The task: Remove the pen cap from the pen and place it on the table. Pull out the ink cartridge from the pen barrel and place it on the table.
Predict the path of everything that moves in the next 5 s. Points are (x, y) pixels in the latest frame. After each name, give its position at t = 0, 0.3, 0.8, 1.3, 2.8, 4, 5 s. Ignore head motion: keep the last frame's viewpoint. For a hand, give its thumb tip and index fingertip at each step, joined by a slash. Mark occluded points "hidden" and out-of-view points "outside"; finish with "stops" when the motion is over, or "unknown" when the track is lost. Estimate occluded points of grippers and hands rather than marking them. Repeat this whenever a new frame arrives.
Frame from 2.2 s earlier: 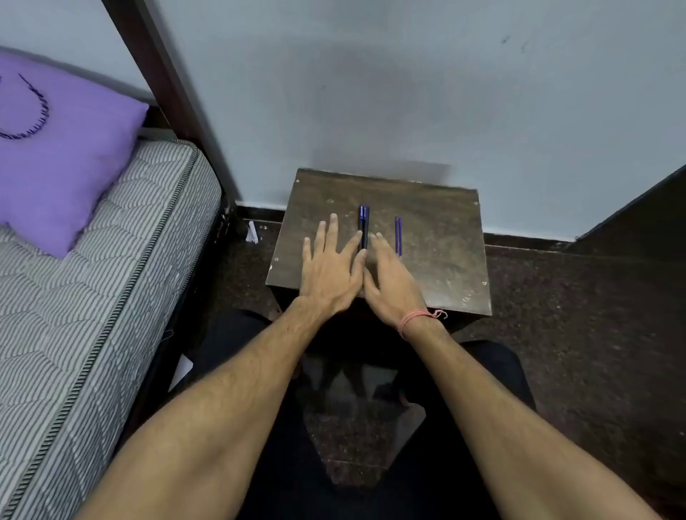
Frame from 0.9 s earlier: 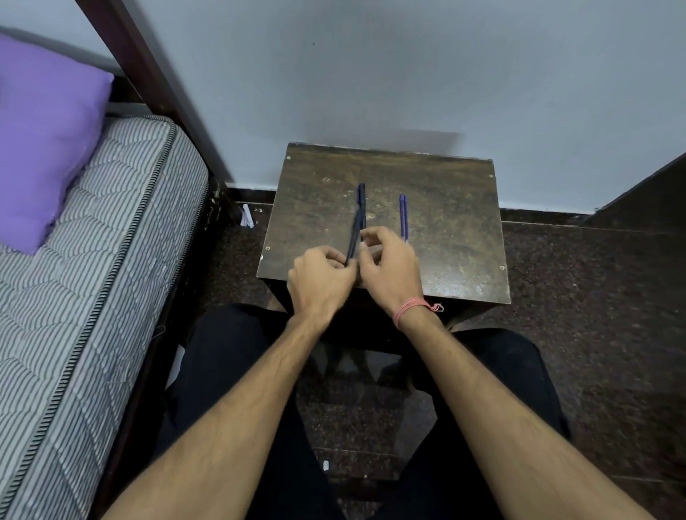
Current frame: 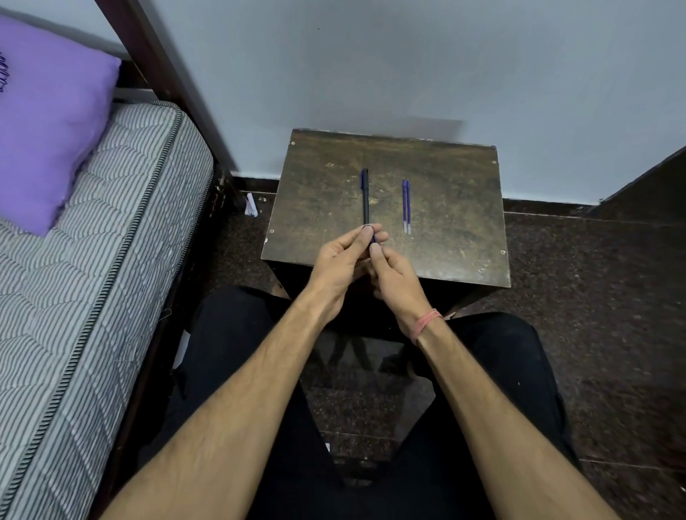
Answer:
black pen barrel: (373, 246) (374, 245) (375, 244) (365, 236) (366, 262) (377, 285) (376, 284)
dark blue pen cap: (369, 229) (352, 214) (328, 192) (334, 181) (329, 188) stops
black pen grip with blue tip: hidden hidden (372, 230) (363, 223) (360, 237) (366, 247) (363, 245)
left hand: (369, 232)/(381, 230) (366, 230)/(376, 228) (332, 180)/(325, 183) (348, 179)/(326, 173) (357, 239)/(370, 235) (363, 247)/(370, 238) (368, 248)/(364, 243)
right hand: (373, 246)/(361, 263) (370, 242)/(358, 261) (377, 246)/(360, 247) (363, 241)/(366, 238) (366, 255)/(352, 261) (374, 263)/(357, 269) (373, 264)/(359, 268)

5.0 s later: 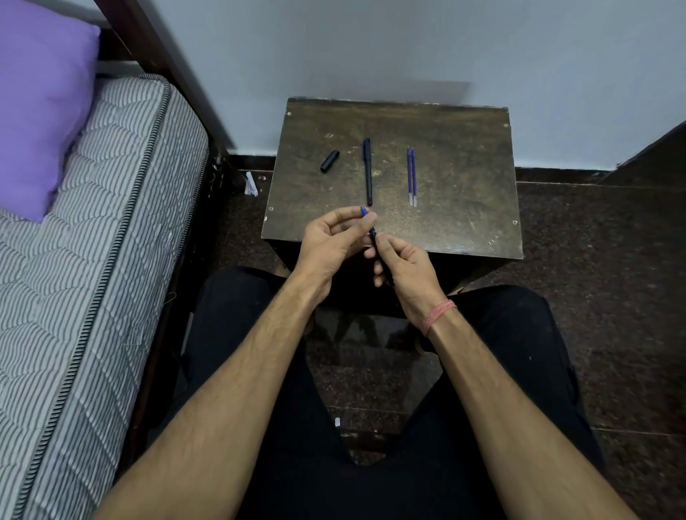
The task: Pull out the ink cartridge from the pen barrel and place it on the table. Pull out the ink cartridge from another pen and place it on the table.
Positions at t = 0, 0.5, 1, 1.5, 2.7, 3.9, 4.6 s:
black pen grip with blue tip: (367, 219) (368, 215) (341, 196) (327, 178) (338, 189) stops
blue ink cartridge: hidden hidden (368, 227) (367, 225) (370, 221) (349, 201) (497, 195)
left hand: (373, 222)/(368, 217) (361, 213)/(366, 208) (337, 191)/(342, 191) (343, 179)/(320, 183) (369, 230)/(365, 226) (348, 184)/(343, 185) (477, 192)/(477, 182)
right hand: (378, 239)/(364, 243) (380, 239)/(366, 239) (379, 243)/(370, 237) (374, 242)/(367, 234) (373, 240)/(366, 233) (380, 242)/(374, 233) (398, 240)/(402, 227)

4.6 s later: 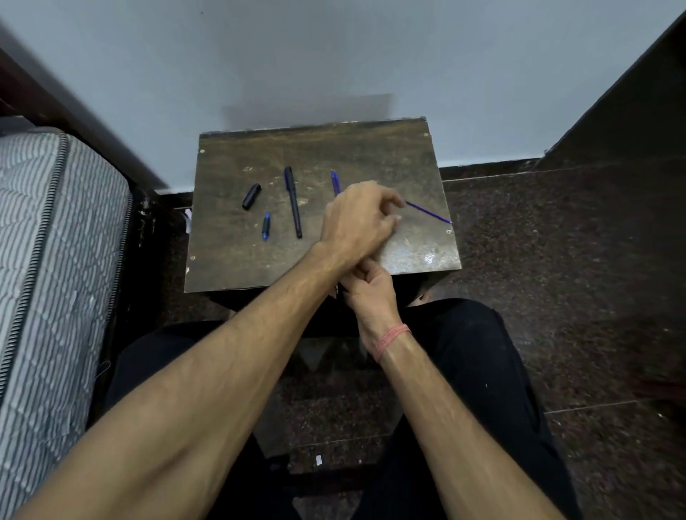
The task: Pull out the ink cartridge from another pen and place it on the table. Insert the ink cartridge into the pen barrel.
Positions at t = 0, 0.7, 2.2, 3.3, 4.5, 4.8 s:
blue ink cartridge: (422, 210) (407, 193) (397, 196) stops
blue ink cartridge: (336, 188) (336, 188) (336, 188) (314, 236) (311, 177) (305, 180)
left hand: (402, 210)/(401, 199) (406, 183)/(396, 188) (297, 239)/(289, 235) (297, 251)/(291, 241) stops
right hand: (332, 271)/(333, 258) (342, 270)/(341, 261) (326, 228)/(328, 217) (308, 252)/(330, 270) (296, 212)/(297, 207) (291, 216)/(293, 211)

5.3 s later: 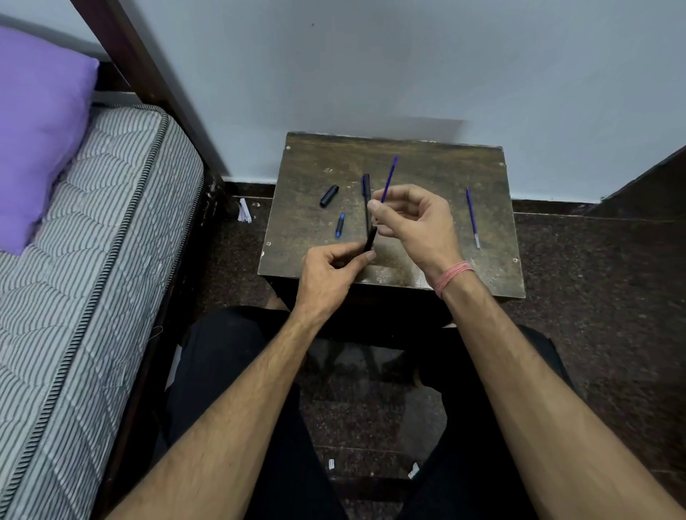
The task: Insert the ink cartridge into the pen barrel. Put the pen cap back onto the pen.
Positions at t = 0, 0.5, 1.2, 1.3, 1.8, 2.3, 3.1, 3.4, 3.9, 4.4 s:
black pen barrel: (370, 242) (369, 241) (373, 244) (376, 247) (379, 261) (371, 265) (370, 268) (370, 269) (375, 267) (374, 263)
black pen grip with blue tip: (340, 224) (340, 224) (340, 224) (340, 224) (343, 220) (330, 219) (338, 224) (339, 226) (355, 243) (356, 241)
blue ink cartridge: (386, 191) (375, 211) (378, 215) (381, 212) (376, 228) (361, 242) (357, 244) (357, 244) hidden hidden
left hand: (371, 254)/(369, 243) (371, 253)/(369, 241) (379, 259)/(369, 248) (372, 253)/(364, 245) (350, 218)/(341, 218) (321, 217)/(333, 219) (330, 221)/(338, 226) (331, 222)/(334, 225) (346, 235)/(347, 236) (352, 236)/(355, 234)
right hand: (374, 206)/(378, 200) (378, 203)/(377, 204) (367, 243)/(374, 234) (372, 240)/(375, 234) (376, 258)/(376, 247) (366, 270)/(366, 260) (363, 270)/(365, 260) (364, 270)/(365, 260) (369, 267)/(368, 257) (366, 261)/(367, 256)

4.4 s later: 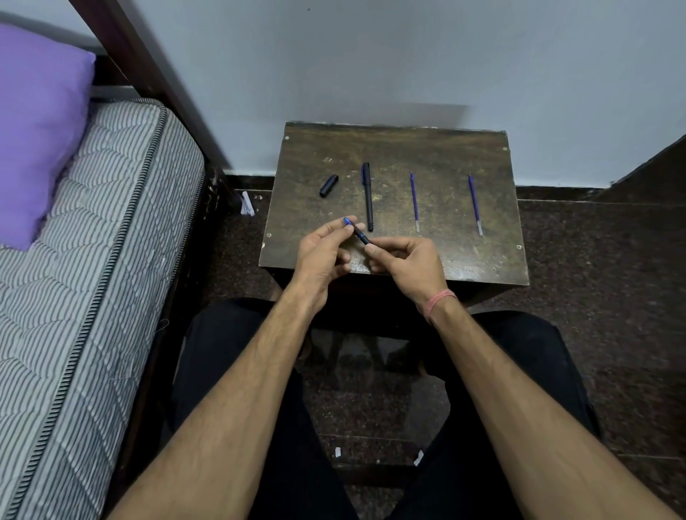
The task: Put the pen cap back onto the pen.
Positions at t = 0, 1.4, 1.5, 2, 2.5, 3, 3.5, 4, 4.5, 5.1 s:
black pen barrel: (374, 252) (381, 248) (380, 249) (380, 249) (389, 251) (381, 247) (381, 247) (380, 246) (380, 246) (381, 231)
dark blue pen cap: (328, 185) (328, 185) (328, 185) (328, 185) (328, 185) (334, 187) (331, 210) (348, 217) (357, 217) (366, 201)
left hand: (352, 226)/(356, 224) (365, 218)/(361, 221) (367, 220)/(360, 221) (365, 227)/(363, 226) (342, 199)/(333, 196) (331, 187)/(331, 190) (332, 212)/(339, 215) (350, 216)/(351, 220) (363, 218)/(361, 227) (377, 220)/(371, 225)
right hand: (366, 250)/(367, 245) (379, 243)/(373, 247) (379, 244)/(374, 247) (377, 246)/(373, 246) (380, 241)/(375, 244) (376, 243)/(374, 243) (377, 245)/(373, 245) (375, 245)/(373, 246) (377, 243)/(374, 244) (377, 233)/(376, 231)

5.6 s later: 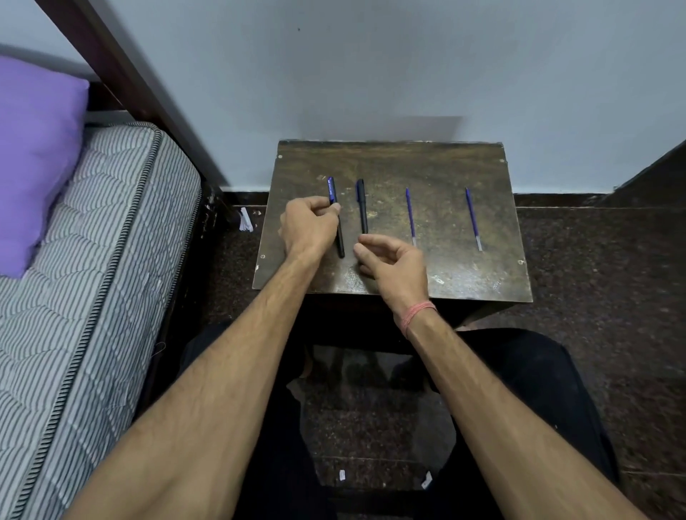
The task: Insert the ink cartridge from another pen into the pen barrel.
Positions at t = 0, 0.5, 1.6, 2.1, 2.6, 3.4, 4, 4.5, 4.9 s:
black pen barrel: (339, 232) (334, 227) (339, 215) stops
black pen with blue tip: (363, 215) (363, 213) (366, 251) (386, 260) (390, 270) (393, 261) (383, 252) (378, 259) (374, 263)
dark blue pen cap: (360, 191) (360, 190) (359, 218) (375, 229) (379, 237) (323, 217) hidden hidden hidden
left hand: (335, 202)/(331, 203) (342, 199)/(331, 193) (359, 234)/(363, 232) (372, 235)/(385, 233) (380, 239)/(392, 237) (326, 216)/(335, 212) (343, 248)/(360, 240) (361, 235)/(375, 228) (362, 234)/(377, 229)
right hand: (357, 249)/(360, 242) (361, 228)/(368, 220) (370, 276)/(372, 272) (385, 259)/(371, 266) (389, 247)/(375, 268) (389, 245)/(377, 272) (376, 243)/(366, 245) (375, 250)/(357, 260) (370, 256)/(358, 266)

